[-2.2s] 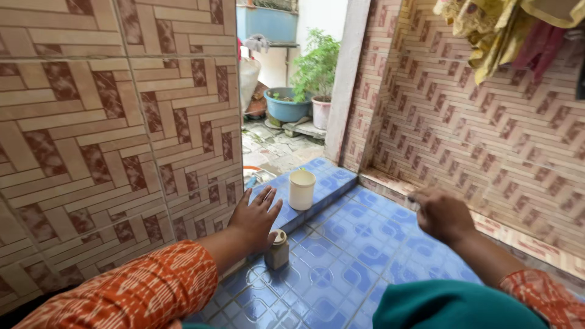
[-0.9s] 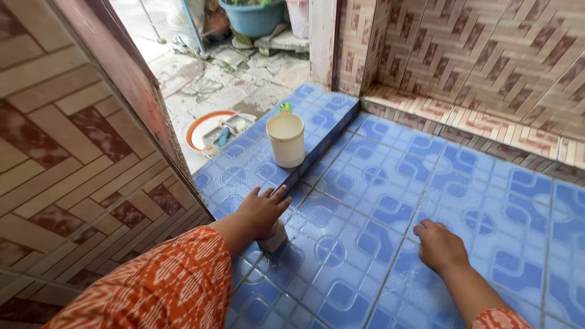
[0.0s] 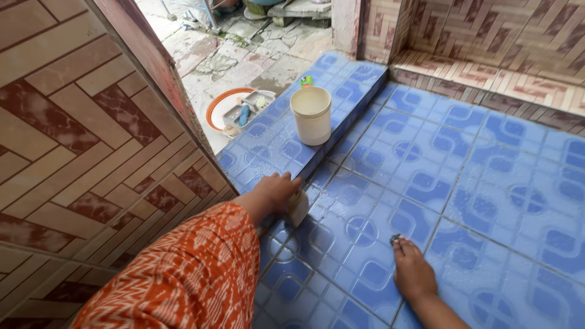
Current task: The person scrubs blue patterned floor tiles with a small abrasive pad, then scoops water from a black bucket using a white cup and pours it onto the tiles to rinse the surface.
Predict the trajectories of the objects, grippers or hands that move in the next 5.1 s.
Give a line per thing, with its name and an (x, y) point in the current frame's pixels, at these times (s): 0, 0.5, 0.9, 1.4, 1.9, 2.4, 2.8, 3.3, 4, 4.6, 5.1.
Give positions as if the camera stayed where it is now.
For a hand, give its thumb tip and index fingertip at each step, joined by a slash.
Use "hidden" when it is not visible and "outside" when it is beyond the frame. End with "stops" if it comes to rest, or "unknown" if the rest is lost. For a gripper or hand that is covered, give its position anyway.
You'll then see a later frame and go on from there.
beige square plastic jar with a hole in its lid: (297, 207) (271, 184) (262, 197) (250, 192) stops
small dark abrasive scrub pad: (396, 239) (395, 240) (395, 240) (332, 263) (447, 220) (294, 259) (437, 245) (330, 271) (351, 291) (413, 287) (405, 275)
left hand: (287, 210)/(298, 186) (267, 185)/(278, 159) (253, 191)/(270, 170) (286, 243)/(309, 230) (282, 238)/(300, 229) (283, 248)/(302, 234) (291, 244)/(305, 230) (282, 244)/(297, 232) (295, 240)/(310, 225) (311, 252)/(331, 236) (308, 253)/(326, 236)
right hand: (403, 262)/(396, 242) (403, 257)/(397, 240) (402, 257)/(395, 242) (343, 280)/(333, 264) (450, 236)/(439, 222) (302, 276)/(297, 260) (434, 256)/(431, 239) (340, 290)/(332, 271) (366, 312)/(351, 287) (420, 310)/(405, 283) (420, 298)/(397, 273)

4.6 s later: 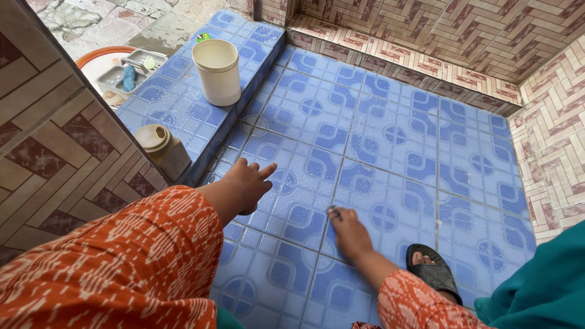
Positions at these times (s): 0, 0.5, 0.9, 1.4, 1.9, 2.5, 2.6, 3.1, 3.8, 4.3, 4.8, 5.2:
small dark abrasive scrub pad: (334, 213) (327, 205) (275, 218) (339, 170) (226, 240) (286, 180) (246, 201) (321, 164) (244, 201) (300, 165) (229, 205) (351, 148)
left hand: (247, 202)/(263, 185) (244, 203)/(258, 185) (205, 212)/(219, 192) (196, 213)/(205, 184) (194, 222)/(195, 189) (197, 215)/(197, 185) (196, 218)/(194, 187) (199, 216)/(199, 183) (199, 218)/(204, 184) (210, 207)/(212, 181) (206, 204)/(212, 181) (203, 204)/(209, 179)
right hand: (340, 229)/(327, 212) (339, 220)/(321, 206) (284, 233)/(272, 219) (332, 175)/(331, 171) (236, 249)/(230, 241) (292, 193)/(285, 185) (253, 215)/(247, 207) (326, 178)/(316, 166) (254, 213)/(244, 205) (304, 177)/(297, 168) (239, 215)/(229, 209) (349, 156)/(346, 151)

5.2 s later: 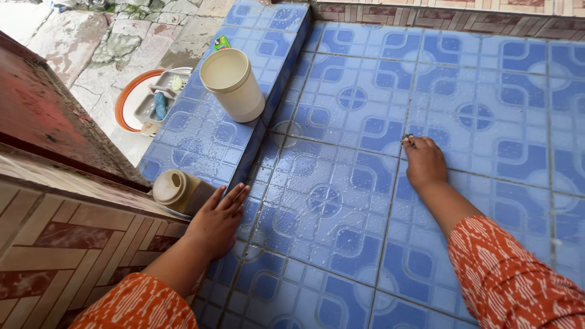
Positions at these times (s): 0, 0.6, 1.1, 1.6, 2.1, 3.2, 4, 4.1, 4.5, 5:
small dark abrasive scrub pad: (408, 139) (301, 207) (291, 192) (282, 178) (293, 161) (238, 234) hidden hidden hidden hidden
left hand: (234, 234)/(239, 204) (244, 226)/(245, 195) (221, 217)/(226, 184) (215, 214)/(220, 184) (215, 212)/(216, 188) (219, 216)/(215, 207) (223, 216)/(219, 210) (224, 210)/(224, 201) (237, 168)/(233, 141) (236, 163)/(231, 139)
right hand: (405, 150)/(401, 142) (310, 216)/(303, 206) (340, 166)/(330, 154) (286, 187)/(282, 178) (299, 169)/(296, 164) (248, 242)/(237, 233) (231, 258)/(228, 254) (235, 248)/(233, 244) (265, 178)/(262, 177) (261, 188)/(257, 187)

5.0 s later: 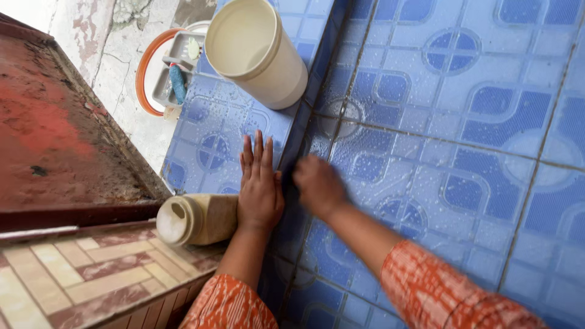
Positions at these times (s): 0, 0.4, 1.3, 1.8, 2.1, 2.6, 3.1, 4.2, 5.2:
small dark abrasive scrub pad: hidden hidden (292, 157) (314, 78) (289, 167) (457, 76) (316, 226) (309, 119) (302, 146)
left hand: (273, 170)/(263, 139) (273, 168)/(263, 138) (279, 160)/(264, 133) (267, 163)/(261, 132) (267, 164)/(262, 131) (265, 165)/(266, 131) (269, 160)/(263, 129) (279, 158)/(267, 129) (280, 154)/(268, 125)
right hand: (307, 188)/(302, 186) (310, 171)/(304, 170) (306, 159)/(293, 156) (324, 83)/(312, 79) (309, 165)/(289, 162) (465, 96)/(446, 80) (336, 233)/(318, 227) (315, 130)/(307, 128) (311, 151)/(302, 151)

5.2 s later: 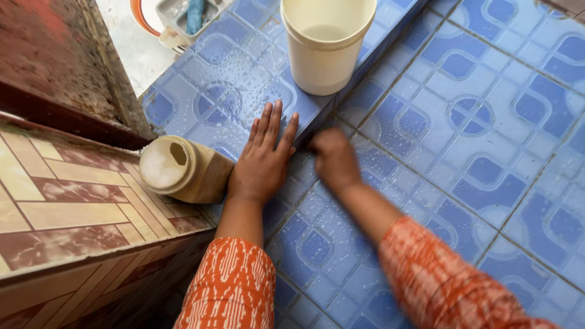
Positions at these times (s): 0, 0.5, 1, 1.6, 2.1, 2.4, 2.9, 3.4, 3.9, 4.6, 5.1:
small dark abrasive scrub pad: (311, 146) (316, 139) (322, 131) (317, 137) (312, 142) (310, 145) (327, 128) (343, 112) (349, 110) (387, 158) (416, 195)
left hand: (291, 146)/(294, 112) (289, 144)/(295, 111) (289, 146)/(293, 113) (285, 149)/(291, 114) (282, 146)/(291, 113) (282, 146)/(288, 114) (281, 149)/(290, 115) (284, 145)/(290, 113) (279, 150)/(293, 112) (281, 152)/(295, 111) (251, 258)/(267, 213)
right hand: (317, 155)/(309, 151) (318, 153)/(308, 144) (330, 142)/(319, 133) (301, 184)/(290, 178) (300, 178)/(290, 169) (317, 152)/(305, 147) (281, 205)/(274, 198) (339, 110)/(339, 106) (336, 101)/(337, 98) (294, 192)/(288, 184) (414, 200)/(407, 193)

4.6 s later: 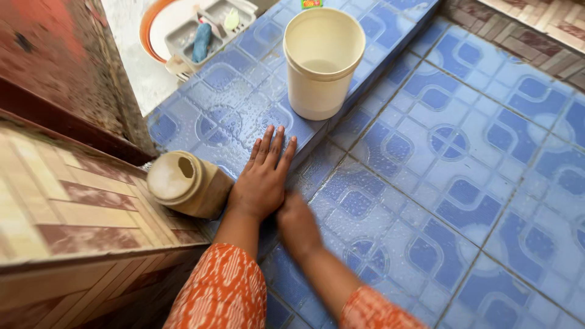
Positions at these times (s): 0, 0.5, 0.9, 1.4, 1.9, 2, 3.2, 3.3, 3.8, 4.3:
small dark abrasive scrub pad: (372, 183) (398, 218) (306, 241) (279, 205) (279, 198) hidden hidden hidden hidden hidden
left hand: (277, 175)/(291, 139) (245, 273)/(262, 230) (215, 259)/(222, 230) (221, 252)/(223, 225) (224, 253)/(221, 229) (226, 253)/(222, 229) (229, 251)/(221, 234) stops
right hand: (287, 213)/(282, 205) (397, 223)/(390, 216) (310, 250)/(303, 243) (277, 218)/(273, 214) (281, 210)/(276, 205) (268, 228)/(264, 224) (253, 243)/(248, 237) (238, 265)/(230, 254) (260, 241)/(255, 236) (275, 222)/(270, 218)

